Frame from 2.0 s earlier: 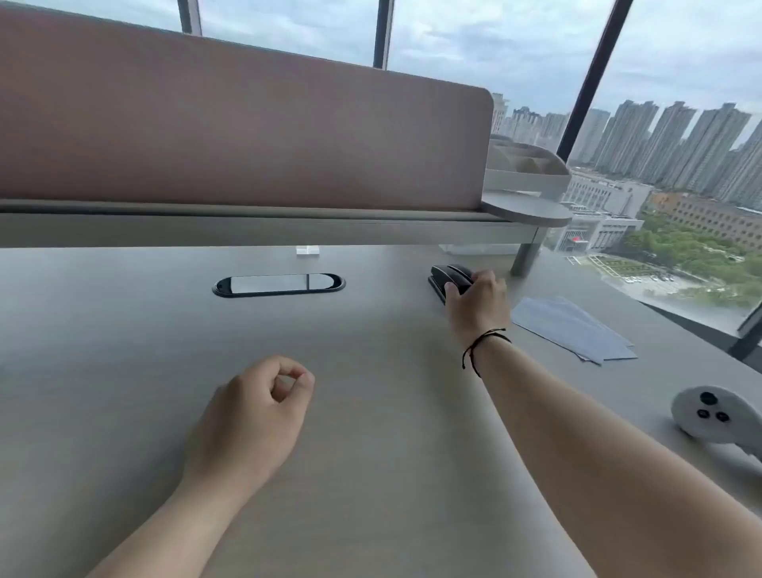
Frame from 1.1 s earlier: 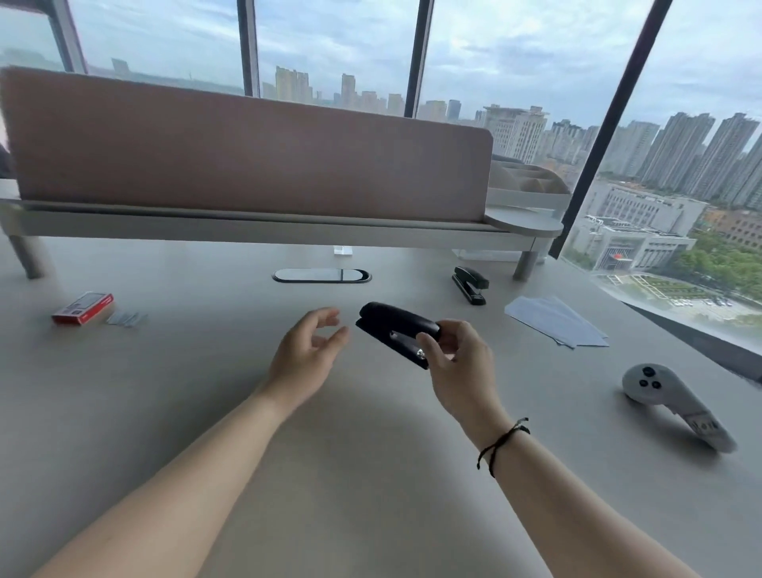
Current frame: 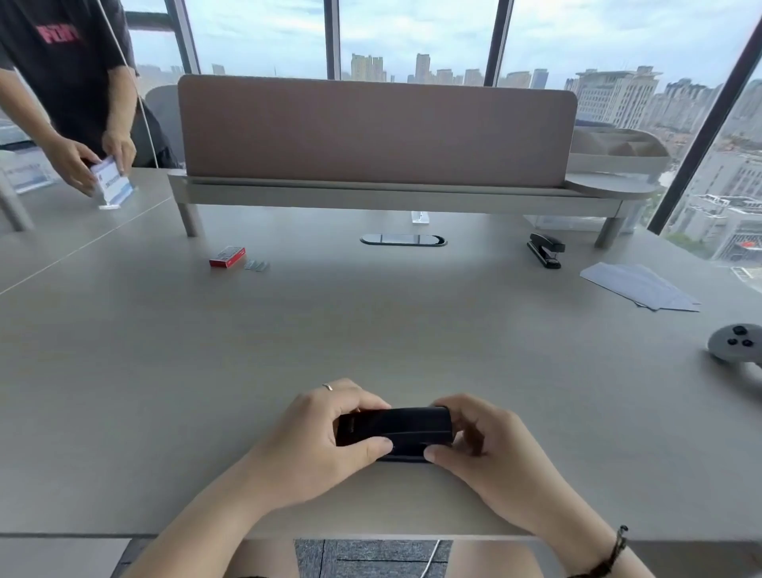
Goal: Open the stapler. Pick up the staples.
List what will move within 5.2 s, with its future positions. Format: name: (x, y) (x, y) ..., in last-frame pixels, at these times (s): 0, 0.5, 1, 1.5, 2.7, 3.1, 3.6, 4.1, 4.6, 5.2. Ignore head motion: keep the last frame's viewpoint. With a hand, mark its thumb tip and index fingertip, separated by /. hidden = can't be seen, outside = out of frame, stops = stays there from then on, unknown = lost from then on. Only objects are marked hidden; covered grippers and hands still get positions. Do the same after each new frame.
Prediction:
black stapler: (395, 431) (405, 424) (375, 436) (344, 437) hidden hidden hidden (355, 446) stops
silver strip of staples: (261, 266) (261, 266) (261, 266) (261, 266) (261, 266) (267, 267) (277, 269) (302, 281) (376, 319) (393, 401)
left hand: (390, 444)/(395, 414) (447, 438)/(442, 409) (338, 400)/(339, 364) (262, 448)/(261, 422) (228, 298)/(234, 301) (232, 295)/(238, 295) (229, 294)/(234, 290) (280, 297)/(274, 282) (376, 326)/(368, 319) (389, 410)/(394, 405)
right hand: (432, 456)/(424, 423) (428, 452)/(426, 426) (422, 450)/(424, 436) (421, 452)/(424, 438) (265, 286)/(278, 274) (251, 272)/(271, 260) (259, 267)/(268, 268) (300, 280)/(297, 289) (391, 311)/(360, 326) (410, 418)/(406, 392)

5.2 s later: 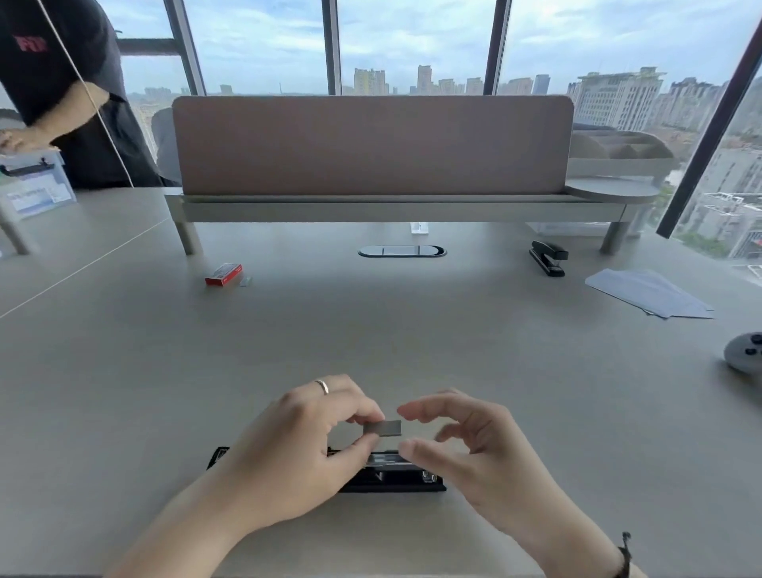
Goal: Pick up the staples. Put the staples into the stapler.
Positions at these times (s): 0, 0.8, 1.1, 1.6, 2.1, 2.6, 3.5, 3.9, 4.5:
black stapler: (351, 472) (338, 472) (339, 474) (339, 474) (338, 476) (341, 477) (333, 470) stops
silver strip of staples: (382, 428) (366, 453) (364, 455) (369, 453) (366, 454) (371, 457) (371, 457) (386, 457) (408, 457)
left hand: (376, 439)/(382, 433) (362, 465)/(357, 455) (362, 468)/(356, 455) (353, 478)/(356, 446) (348, 479)/(350, 461) (344, 477)/(349, 458) (275, 488)/(281, 452) (272, 489)/(279, 451) (271, 494)/(283, 449)
right hand: (398, 449)/(394, 419) (375, 468)/(375, 454) (373, 469)/(373, 455) (380, 468)/(375, 455) (374, 472)/(372, 448) (380, 481)/(380, 459) (380, 475)/(358, 459) (393, 482)/(379, 467) (424, 482)/(436, 449)

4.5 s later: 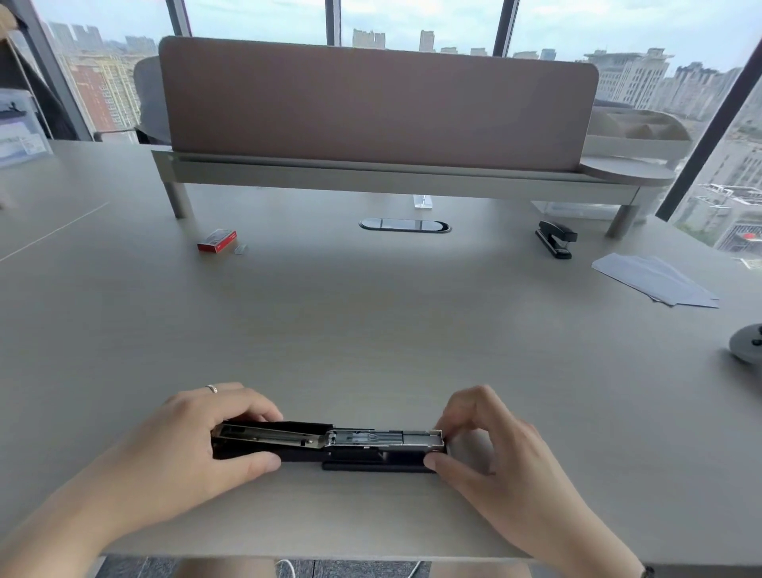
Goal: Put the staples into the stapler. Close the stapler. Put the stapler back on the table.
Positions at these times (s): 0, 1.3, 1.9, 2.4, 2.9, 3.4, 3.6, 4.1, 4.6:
black stapler: (333, 446) (393, 434) (395, 439) (392, 442) (390, 434) (405, 414) (423, 388) (478, 305) (505, 254)
left hand: (273, 471)/(286, 426) (403, 446)/(416, 409) (404, 455)/(411, 413) (403, 457)/(409, 409) (363, 437)/(370, 390) (398, 465)/(396, 367) (413, 432)/(416, 348) (470, 335)/(486, 322) (501, 273)/(503, 265)
right hand: (433, 463)/(447, 431) (421, 464)/(427, 450) (430, 447)/(430, 425) (428, 451)/(431, 426) (415, 503)/(423, 469) (423, 477)/(412, 464) (439, 442)/(429, 416) (490, 343)/(487, 332) (517, 278)/(513, 271)

